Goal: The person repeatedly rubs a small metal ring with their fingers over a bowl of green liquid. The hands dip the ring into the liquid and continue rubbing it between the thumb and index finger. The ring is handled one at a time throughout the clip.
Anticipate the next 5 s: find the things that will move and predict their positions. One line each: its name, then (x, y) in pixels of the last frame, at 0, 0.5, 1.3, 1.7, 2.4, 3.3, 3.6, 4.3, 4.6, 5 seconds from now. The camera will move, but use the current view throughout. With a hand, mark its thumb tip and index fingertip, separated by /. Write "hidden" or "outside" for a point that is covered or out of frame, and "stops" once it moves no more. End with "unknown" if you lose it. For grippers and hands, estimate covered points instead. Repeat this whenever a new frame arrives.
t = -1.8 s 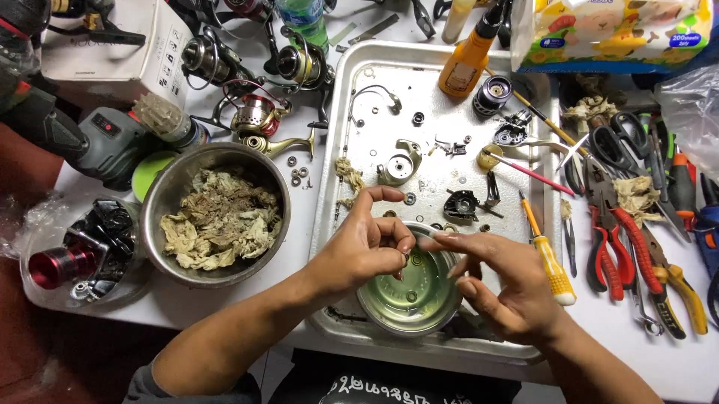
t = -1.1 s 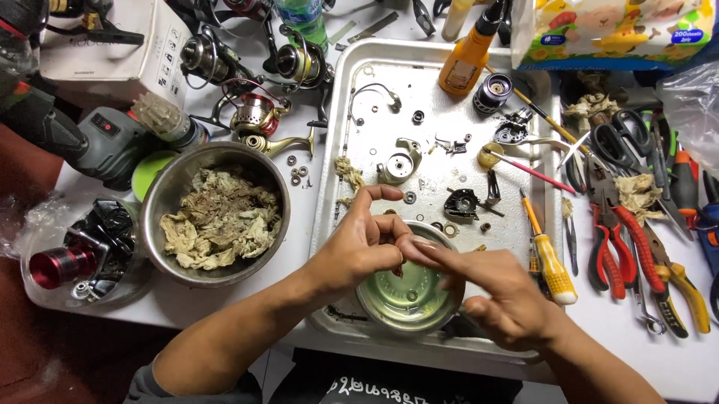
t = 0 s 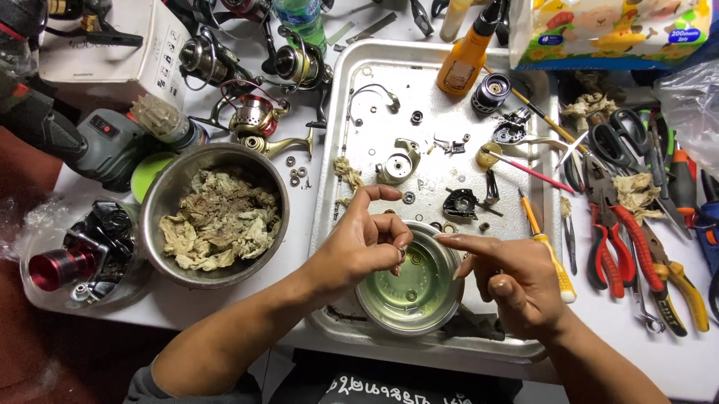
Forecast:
small metal ring: (401, 254) (425, 260) hidden hidden hidden hidden hidden hidden hidden hidden
left hand: (397, 256)/(401, 203) (422, 262)/(411, 203) (395, 226)/(385, 189) (395, 226)/(385, 193) (400, 228)/(397, 215) stops
right hand: (500, 280)/(446, 236) (432, 267)/(437, 258) (422, 259)/(432, 262) (409, 280)/(412, 275) (418, 257)/(428, 260) (410, 267)/(420, 263) (405, 278)/(415, 269) (432, 258)/(436, 255) (418, 259)/(424, 261) (412, 265)/(420, 257)

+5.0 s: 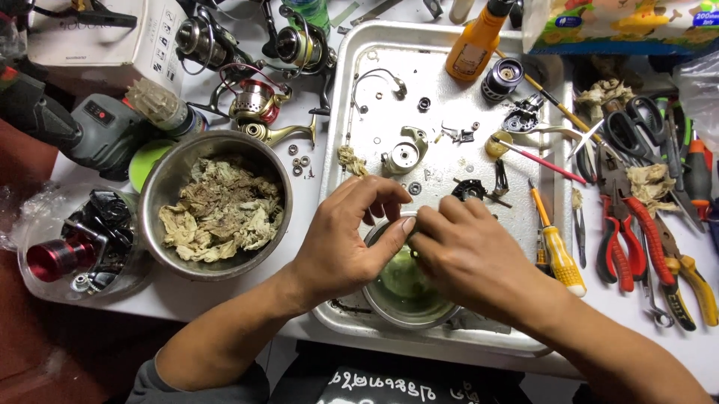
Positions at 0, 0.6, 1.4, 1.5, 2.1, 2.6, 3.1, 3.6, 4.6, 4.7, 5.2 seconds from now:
left hand: (409, 223)/(408, 204) (414, 253)/(417, 207) (406, 254)/(410, 204) (406, 259)/(413, 207) (411, 265)/(418, 211) (410, 261)/(417, 209) (405, 253)/(406, 201) (407, 258)/(412, 207) stops
right hand: (418, 256)/(426, 249) (421, 251)/(423, 236) (480, 279)/(459, 220) (474, 283)/(450, 221) (487, 269)/(448, 215) (468, 295)/(427, 216) (531, 274)/(466, 211) (492, 296)/(432, 218) (518, 293)/(448, 219) (507, 298)/(441, 224) (506, 300)/(439, 226)

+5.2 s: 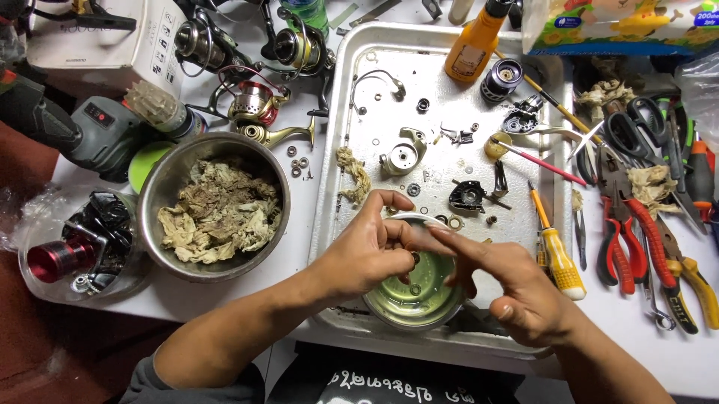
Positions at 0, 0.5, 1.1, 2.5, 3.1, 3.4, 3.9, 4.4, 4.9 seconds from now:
left hand: (409, 264)/(413, 217) (410, 265)/(415, 218) (424, 264)/(415, 201) (409, 225)/(398, 189) (410, 226)/(401, 199) (411, 227)/(401, 202) (422, 262)/(423, 210) (409, 257)/(416, 206) (407, 261)/(415, 207)
right hand: (502, 306)/(436, 230) (546, 288)/(461, 232) (430, 268)/(426, 249) (437, 269)/(443, 252) (414, 270)/(422, 265) (418, 273)/(424, 266) (425, 263)/(430, 250) (430, 281)/(422, 245) (448, 297)/(432, 243)

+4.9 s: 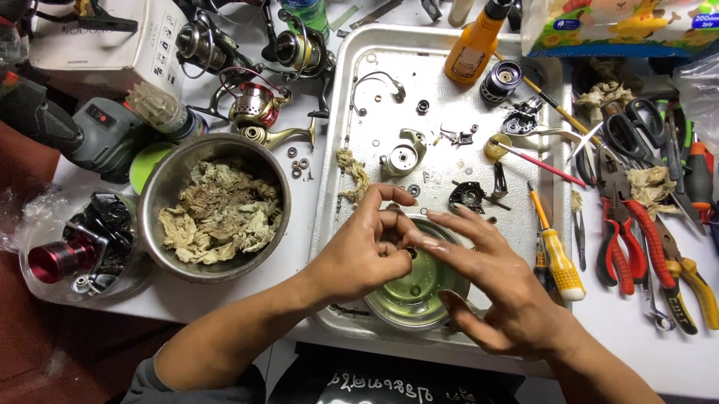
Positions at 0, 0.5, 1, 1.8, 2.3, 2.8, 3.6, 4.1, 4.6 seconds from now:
left hand: (406, 261)/(414, 207) (408, 266)/(418, 212) (411, 266)/(417, 210) (416, 265)/(422, 214) (414, 254)/(411, 206) (409, 257)/(410, 204) (411, 258)/(410, 206) (408, 259)/(411, 208) (406, 247)/(401, 196)
right hand: (447, 296)/(431, 242) (473, 281)/(455, 234) (462, 291)/(437, 241) (469, 350)/(430, 222) (505, 321)/(457, 213) (506, 323)/(450, 205) (498, 319)/(434, 213) (494, 330)/(425, 228) (528, 290)/(466, 224)

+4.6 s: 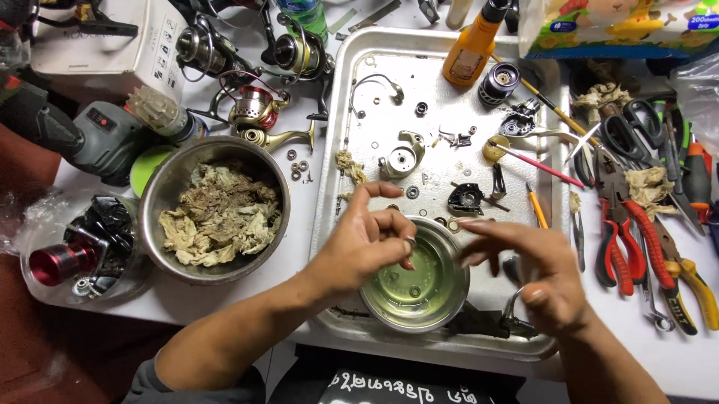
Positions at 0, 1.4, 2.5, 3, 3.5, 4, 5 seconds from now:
left hand: (406, 248)/(401, 198) (407, 245)/(400, 192) (409, 252)/(405, 197) (404, 241)/(395, 191) (415, 254)/(407, 201) (408, 243)/(398, 194) (407, 233)/(392, 190)
right hand: (527, 290)/(465, 225) (550, 277)/(491, 191) (494, 305)/(449, 211) (543, 289)/(478, 209) (492, 314)/(436, 217) (519, 308)/(455, 200) (503, 318)/(447, 202)

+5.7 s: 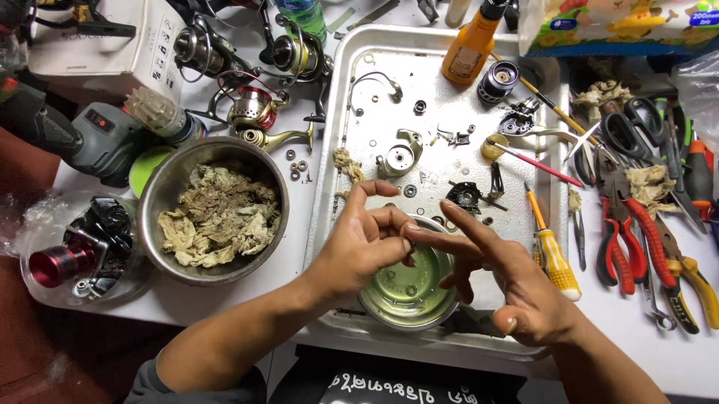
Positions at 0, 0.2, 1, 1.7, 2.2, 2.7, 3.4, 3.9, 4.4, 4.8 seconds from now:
small metal ring: (408, 244) (417, 256) (410, 247) (415, 248) (416, 248) (414, 247) (416, 250) (415, 246) (426, 243) hidden
left hand: (408, 244)/(398, 197) (411, 256)/(408, 205) (410, 248)/(403, 199) (411, 250)/(403, 198) (415, 250)/(405, 202) (409, 249)/(403, 199) (413, 252)/(407, 199) (410, 252)/(403, 199) (424, 244)/(406, 196) (396, 216)/(379, 182)
right hand: (505, 316)/(448, 203) (494, 320)/(439, 202) (492, 318)/(447, 201) (495, 312)/(443, 201) (518, 306)/(455, 198) (507, 307)/(442, 200) (503, 309)/(448, 197) (436, 276)/(437, 229) (427, 252)/(428, 235) (413, 274)/(413, 249)

